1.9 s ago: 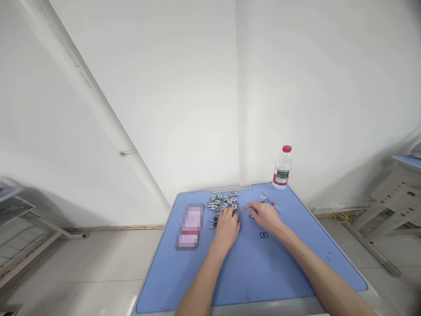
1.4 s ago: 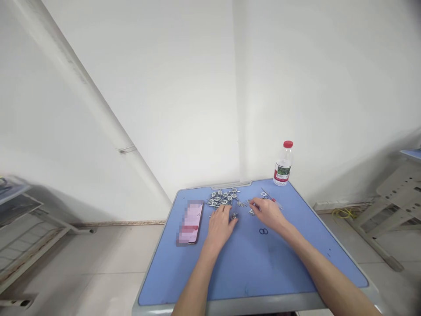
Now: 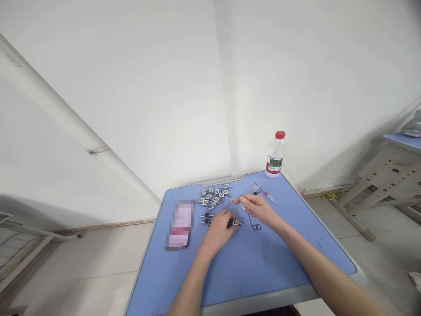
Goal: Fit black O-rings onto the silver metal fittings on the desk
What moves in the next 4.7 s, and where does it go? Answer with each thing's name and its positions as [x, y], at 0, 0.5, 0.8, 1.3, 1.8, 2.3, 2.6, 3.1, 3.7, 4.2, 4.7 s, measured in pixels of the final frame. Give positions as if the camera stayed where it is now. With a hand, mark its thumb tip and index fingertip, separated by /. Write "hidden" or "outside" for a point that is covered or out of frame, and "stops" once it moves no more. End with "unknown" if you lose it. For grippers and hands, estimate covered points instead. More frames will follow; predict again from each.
small thin screwdriver: [249, 217] [239, 211] stops
right hand: [241, 198]/[236, 205] [239, 201]/[239, 212] [237, 203]/[241, 215] [237, 203]/[241, 216] [238, 206]/[232, 202] [240, 207]/[233, 208] [238, 207]/[230, 204] [239, 208]/[229, 205] [239, 209]/[227, 201] [239, 209]/[235, 203] [239, 208]/[230, 205]

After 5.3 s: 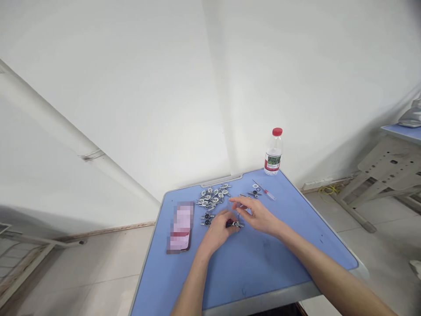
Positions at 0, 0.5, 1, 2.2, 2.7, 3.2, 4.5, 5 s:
small thin screwdriver: [237, 212] [236, 212] [240, 205] hidden hidden hidden [255, 214] [238, 210]
right hand: [239, 210]/[228, 202] [237, 212]/[228, 206] [243, 207]/[236, 206] [242, 220]/[244, 224] [244, 221]/[242, 225] [244, 220]/[242, 224] [247, 194]/[246, 205] [235, 211]/[234, 215]

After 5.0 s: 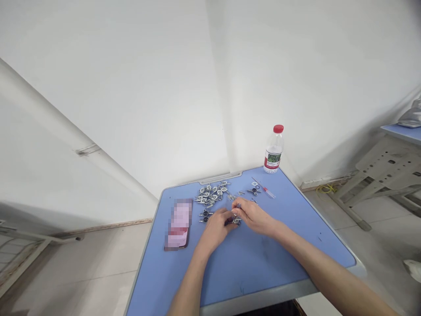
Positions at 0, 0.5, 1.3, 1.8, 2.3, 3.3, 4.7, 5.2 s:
right hand: [234, 208]/[233, 213] [233, 211]/[232, 215] [235, 211]/[222, 204] [235, 210]/[223, 199] [234, 212]/[223, 203] [237, 217]/[233, 218] [255, 200]/[254, 203] [259, 197]/[258, 201]

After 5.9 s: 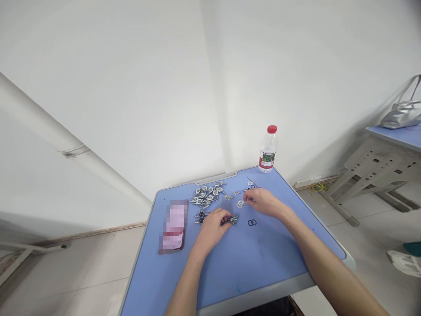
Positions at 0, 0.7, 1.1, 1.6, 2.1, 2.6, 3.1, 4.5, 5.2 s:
black O-ring: hidden hidden hidden hidden hidden hidden [230, 213] [251, 220] [251, 220]
left hand: [229, 225]/[233, 220] [229, 224]/[233, 221] [229, 224]/[233, 220] [228, 224]/[228, 222] [228, 223]/[229, 223] [227, 223]/[229, 222] [232, 218]/[234, 217] [225, 212]/[224, 210] [231, 214]/[230, 212]
right hand: [248, 201]/[245, 202] [243, 202]/[242, 206] [239, 208]/[236, 207] [235, 220]/[231, 218] [235, 219]/[231, 219] [235, 218]/[231, 219] [234, 213]/[232, 215] [254, 215]/[252, 220] [237, 211]/[236, 213]

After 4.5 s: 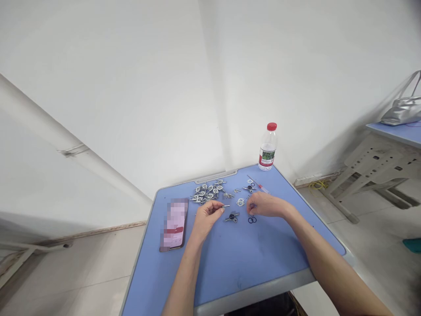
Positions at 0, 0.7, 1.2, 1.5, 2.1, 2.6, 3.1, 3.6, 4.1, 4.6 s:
silver metal fitting with black center: [232, 217] [232, 217] [232, 217] [232, 217] [229, 220] [216, 214] [213, 215] [209, 216] stops
left hand: [225, 209]/[224, 208] [231, 212]/[230, 210] [223, 205]/[222, 202] [224, 208]/[226, 206] [232, 223]/[233, 219] [215, 215]/[216, 211] [209, 213]/[213, 212] [208, 211]/[209, 213] [198, 205]/[203, 204] [203, 207]/[207, 204]
right hand: [254, 212]/[252, 217] [237, 209]/[236, 211] [244, 198]/[242, 202] [238, 195]/[238, 196] [250, 183]/[250, 185] [249, 185]/[249, 188] [250, 185]/[249, 188] [251, 183]/[249, 186] [236, 198]/[220, 197] [241, 198]/[224, 196]

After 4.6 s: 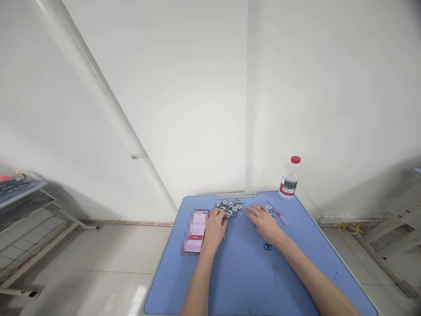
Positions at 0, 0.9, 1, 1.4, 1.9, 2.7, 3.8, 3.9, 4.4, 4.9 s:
silver metal fitting with black center: hidden hidden [227, 215] [242, 227] [248, 243] stops
left hand: [224, 220]/[228, 218] [227, 220]/[232, 218] [228, 219]/[232, 218] [243, 226]/[244, 219] [250, 242]/[257, 243] [251, 248]/[254, 244] [251, 248]/[252, 243] stops
right hand: [260, 219]/[244, 214] [267, 218]/[251, 211] [267, 219]/[250, 212] [263, 218]/[251, 211] [261, 218]/[251, 213] [258, 209]/[257, 218] [252, 223]/[252, 228] [251, 223]/[252, 228] [251, 226]/[250, 232] [251, 231]/[251, 235]

